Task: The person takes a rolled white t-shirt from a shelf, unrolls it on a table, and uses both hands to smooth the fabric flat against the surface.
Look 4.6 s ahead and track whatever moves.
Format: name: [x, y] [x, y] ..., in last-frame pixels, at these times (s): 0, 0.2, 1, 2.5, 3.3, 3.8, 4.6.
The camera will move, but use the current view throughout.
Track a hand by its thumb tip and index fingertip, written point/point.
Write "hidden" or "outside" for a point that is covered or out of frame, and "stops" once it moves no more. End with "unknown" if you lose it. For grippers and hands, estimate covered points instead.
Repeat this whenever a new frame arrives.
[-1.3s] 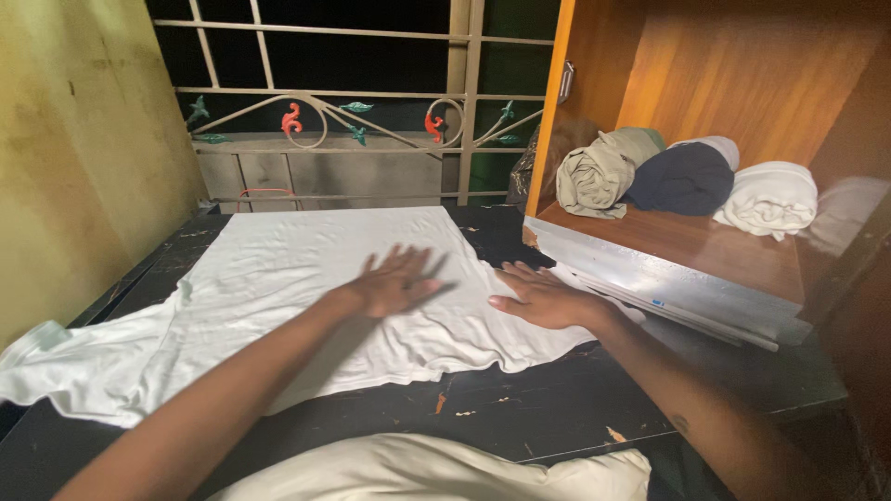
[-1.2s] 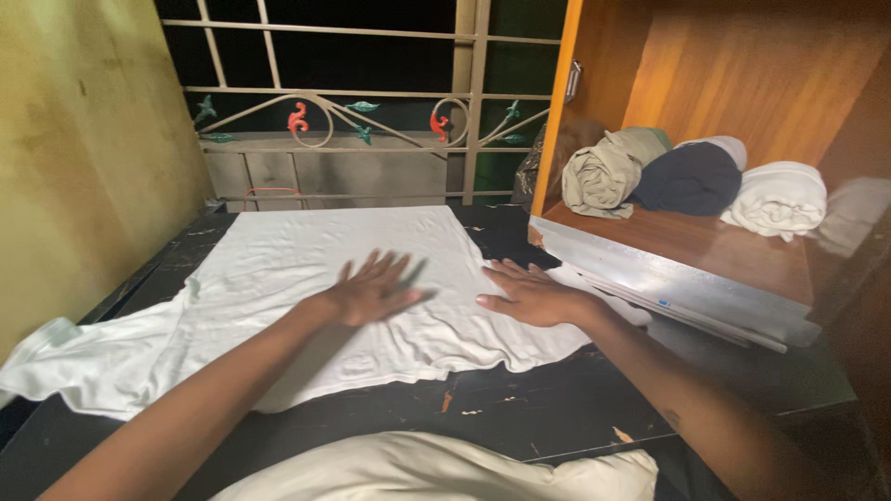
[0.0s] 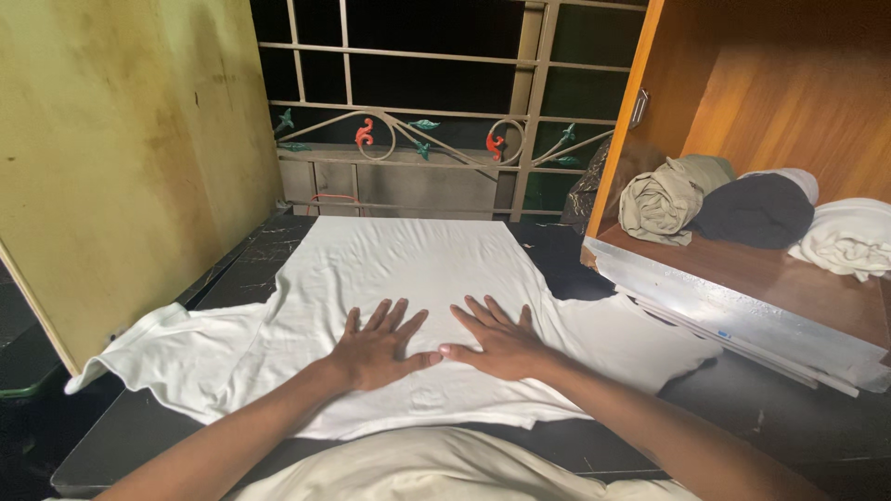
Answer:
left hand: [438, 361]/[422, 312] [441, 370]/[426, 318] [190, 304]/[184, 292] [347, 325]/[334, 289] [342, 322]/[330, 285] [316, 319]/[305, 286] [418, 298]/[402, 258]
right hand: [446, 355]/[455, 308] [453, 368]/[460, 315] [256, 398]/[268, 339] [485, 316]/[503, 283] [486, 307]/[500, 276] [492, 300]/[509, 270] [520, 300]/[528, 275]

